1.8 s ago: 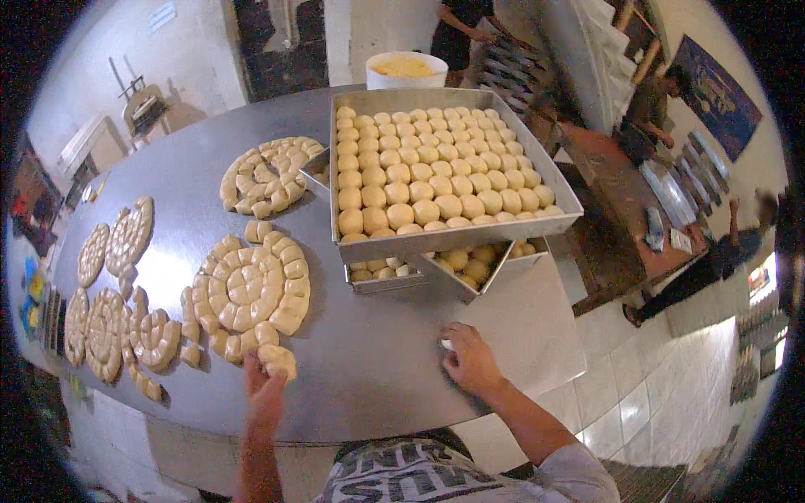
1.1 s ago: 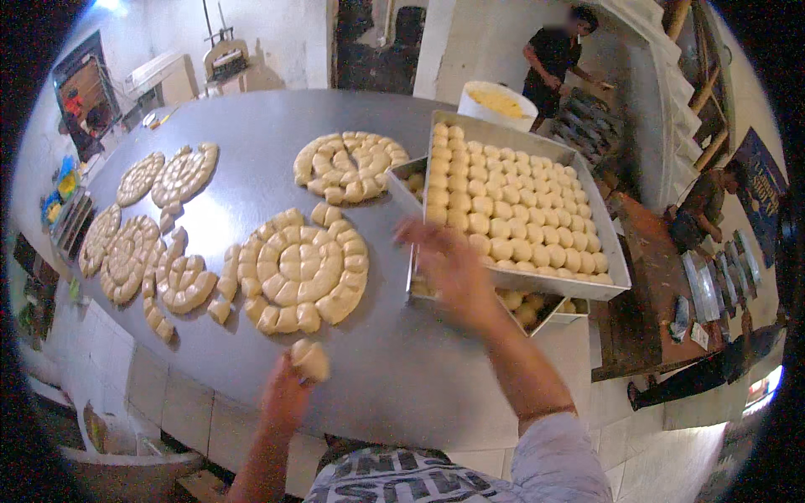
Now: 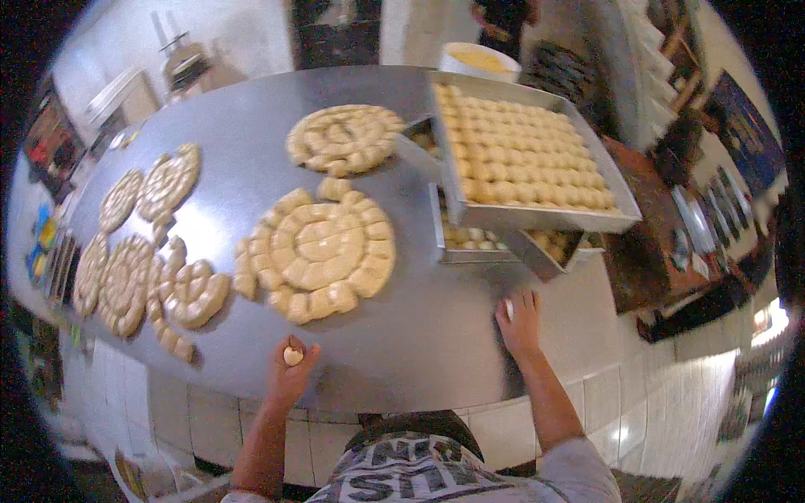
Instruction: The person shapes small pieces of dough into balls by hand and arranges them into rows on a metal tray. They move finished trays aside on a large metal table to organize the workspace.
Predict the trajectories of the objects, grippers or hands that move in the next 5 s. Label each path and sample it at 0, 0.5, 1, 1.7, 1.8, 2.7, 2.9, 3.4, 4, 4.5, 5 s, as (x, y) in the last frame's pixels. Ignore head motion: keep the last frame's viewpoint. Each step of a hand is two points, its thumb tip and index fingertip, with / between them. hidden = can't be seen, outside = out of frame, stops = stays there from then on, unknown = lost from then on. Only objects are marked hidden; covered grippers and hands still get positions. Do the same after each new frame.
dough piece: (509, 309) (685, 187) hidden hidden hidden hidden hidden hidden hidden hidden hidden
dough piece: (293, 356) (322, 361) (423, 335) (524, 313) (501, 300) (560, 95) hidden hidden hidden hidden hidden
dough piece: (245, 287) (245, 287) (245, 287) (253, 302) (270, 331) (427, 322) (418, 323) (472, 328) (530, 310) (668, 207) hidden
dough piece: (184, 350) (184, 350) (184, 350) (184, 350) (184, 350) (184, 350) (184, 350) (186, 347) (276, 360) (344, 333) (445, 305)
left hand: (314, 353)/(303, 344) (343, 356)/(327, 351) (415, 347)/(416, 336) (255, 306)/(246, 287) (264, 332)/(261, 328) (415, 311)/(413, 312) (384, 331)/(395, 318) (206, 340)/(185, 329) (288, 355)/(280, 352) (351, 340)/(329, 311) (426, 332)/(416, 315)
right hand: (495, 316)/(504, 307) (701, 198)/(703, 176) (427, 330)/(410, 303) (513, 307)/(525, 300) (495, 305)/(507, 297) (580, 101)/(580, 93) (463, 273)/(451, 252) (471, 309)/(481, 288) (517, 310)/(524, 306) (691, 224)/(695, 193) (467, 299)/(452, 268)

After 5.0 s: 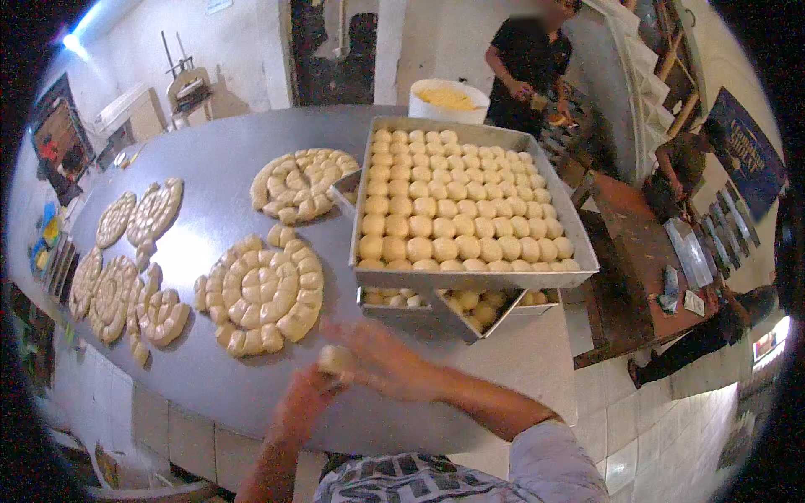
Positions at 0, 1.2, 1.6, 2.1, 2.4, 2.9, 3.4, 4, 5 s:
dough piece: (335, 361) (404, 379) (585, 266) hidden hidden hidden hidden hidden hidden
dough piece: (141, 355) (184, 376) (202, 377) (300, 370) (367, 412) (397, 338) (392, 379) hidden hidden
dough piece: (136, 342) (136, 342) (136, 342) (136, 342) (136, 342) (155, 343) (179, 343) (277, 347) (384, 338)
left hand: (329, 381)/(329, 363) (176, 369)/(178, 362) (216, 371)/(210, 364) (309, 387)/(309, 368) (164, 353)/(156, 344) (158, 343)/(159, 335) (190, 346)/(185, 332) (279, 355)/(275, 337) (141, 318)/(125, 310)
right hand: (352, 359)/(340, 327) (409, 375)/(419, 364) (617, 287)/(636, 235) (313, 364)/(302, 339) (366, 413)/(361, 392) (391, 340)/(405, 335) (392, 384)/(399, 371) (493, 173)/(498, 153) (390, 335)/(405, 328)

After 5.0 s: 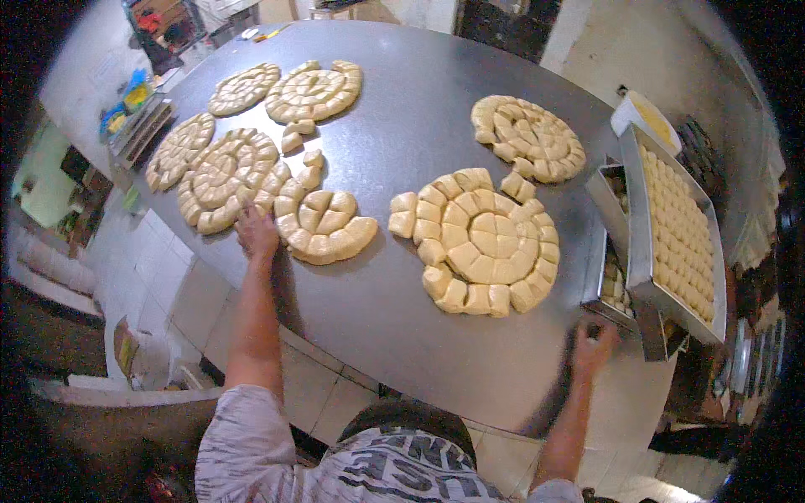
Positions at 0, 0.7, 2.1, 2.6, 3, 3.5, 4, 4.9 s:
dough piece: (594, 332) (585, 369) hidden hidden hidden hidden hidden hidden
dough piece: (262, 205) (499, 302) (535, 379) (607, 357) (589, 356) hidden hidden hidden
dough piece: (322, 249) (322, 249) (322, 249) (329, 258) (418, 296) (588, 338) (610, 377) (577, 385)
left hand: (266, 214)/(245, 198) (485, 298)/(479, 292) (308, 251)/(287, 233) (326, 261)/(301, 240) (393, 299)/(391, 282) (549, 347)/(564, 322) (570, 380)/(580, 364) (440, 355)/(439, 341)
right hand: (583, 328)/(596, 325) (576, 363)/(586, 350) (552, 361)/(568, 348) (590, 349)/(599, 348) (579, 354)/(591, 345) unknown

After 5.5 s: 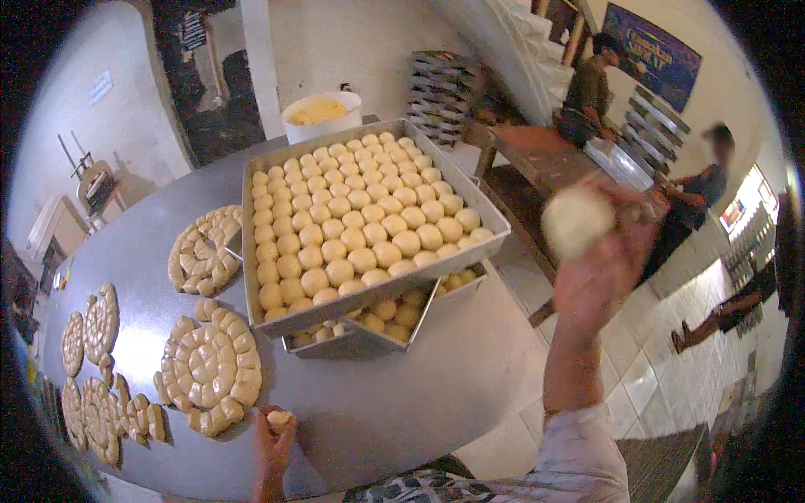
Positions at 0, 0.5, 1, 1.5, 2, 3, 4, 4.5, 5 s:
empty metal tray: hidden hidden (694, 492) (696, 492) hidden (711, 209) (376, 194) stops
dough piece: (278, 419) (293, 417) (313, 399) (436, 395) (556, 389) (301, 472) (360, 411) (363, 409) (411, 386)
dough piece: (156, 423) (156, 423) (156, 423) (156, 423) (156, 423) (156, 423) (156, 423) (160, 415) (167, 440)
left hand: (298, 421)/(282, 409) (312, 414)/(297, 412) (326, 400)/(315, 391) (448, 406)/(438, 383) (566, 400)/(564, 381) (323, 479)/(308, 480) (343, 451)/(349, 433) (176, 422)/(155, 419) (170, 438)/(169, 430)
right hand: (589, 228)/(592, 192) (524, 235)/(540, 211) (460, 460)/(465, 441) outside unknown

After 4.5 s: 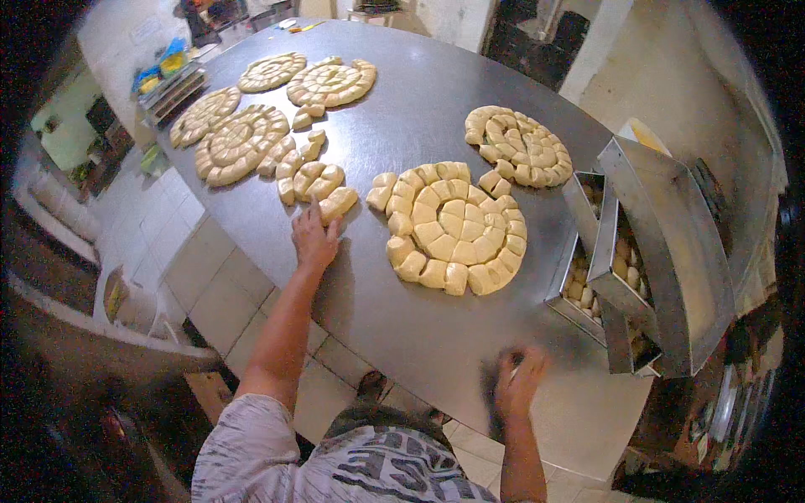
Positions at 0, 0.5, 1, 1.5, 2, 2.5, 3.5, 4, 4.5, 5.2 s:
dough piece: (516, 371) (559, 388) (545, 397) (682, 342) (674, 357) stops
dough piece: (336, 204) (337, 236) (451, 326) (556, 377) (544, 401) (532, 413) (611, 428) (676, 349) stops
dough piece: hidden hidden hidden hidden hidden (374, 308) (462, 357) (507, 374) (569, 399) (606, 405)
dough piece: hidden hidden hidden hidden hidden hidden hidden hidden (283, 191) (301, 245)
left hand: (335, 222)/(314, 199) (334, 235)/(338, 226) (427, 327)/(444, 305) (537, 395)/(542, 359) (512, 390)/(527, 378) (416, 326)/(408, 319) (501, 376)/(494, 364) (523, 374)/(529, 370) (296, 234)/(289, 227) (295, 243)/(291, 238)
right hand: (506, 372)/(520, 356) (553, 378)/(563, 377) (555, 401)/(563, 395) (697, 344)/(697, 320) (559, 422)/(563, 399) (539, 402)/(552, 394) (620, 425)/(626, 411) (725, 368)/(722, 343) (557, 388)/(572, 377) (589, 392)/(598, 391)

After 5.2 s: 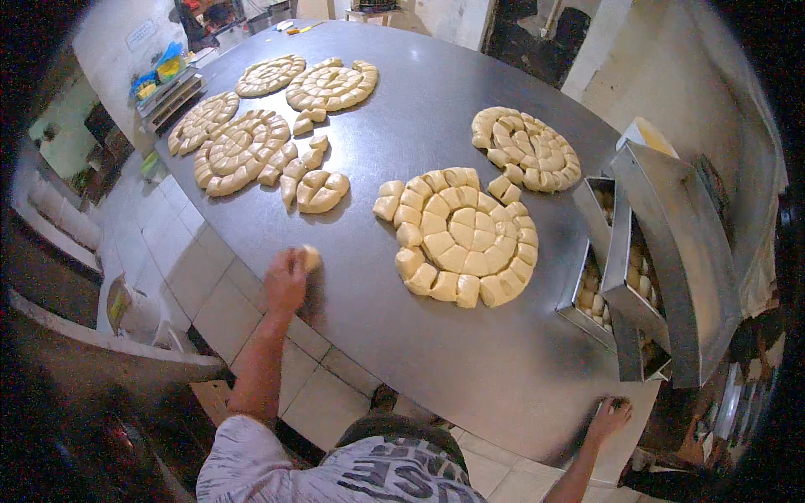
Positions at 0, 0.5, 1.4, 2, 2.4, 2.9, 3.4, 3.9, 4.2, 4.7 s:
dough piece: (615, 406) (579, 417) hidden hidden hidden (697, 346) stops
dough piece: (308, 259) (437, 330) (567, 412) (589, 426) (616, 410) (601, 418) (704, 338) stops
dough piece: (322, 197) (322, 197) (322, 197) (329, 191) (342, 255) (450, 340) (556, 389) (563, 431) (568, 402) (619, 416)
dough piece: hidden hidden hidden hidden hidden hidden hidden (476, 366) (436, 348) (497, 339)
left hand: (302, 256)/(297, 251) (443, 326)/(432, 320) (547, 401)/(554, 403) (327, 189)/(309, 187) (341, 261)/(327, 242) (438, 334)/(429, 300) (523, 381)/(520, 360) (482, 379)/(484, 368) (444, 356)/(439, 348) (508, 355)/(508, 340)
right hand: (599, 395)/(608, 394) (589, 419)/(597, 408) (572, 411)/(564, 394) (580, 414)/(594, 408) (603, 398)/(612, 396) (601, 419)/(612, 406) (724, 330)/(726, 315) (548, 436)/(556, 413) (570, 389)/(585, 381) (602, 407)/(614, 402)

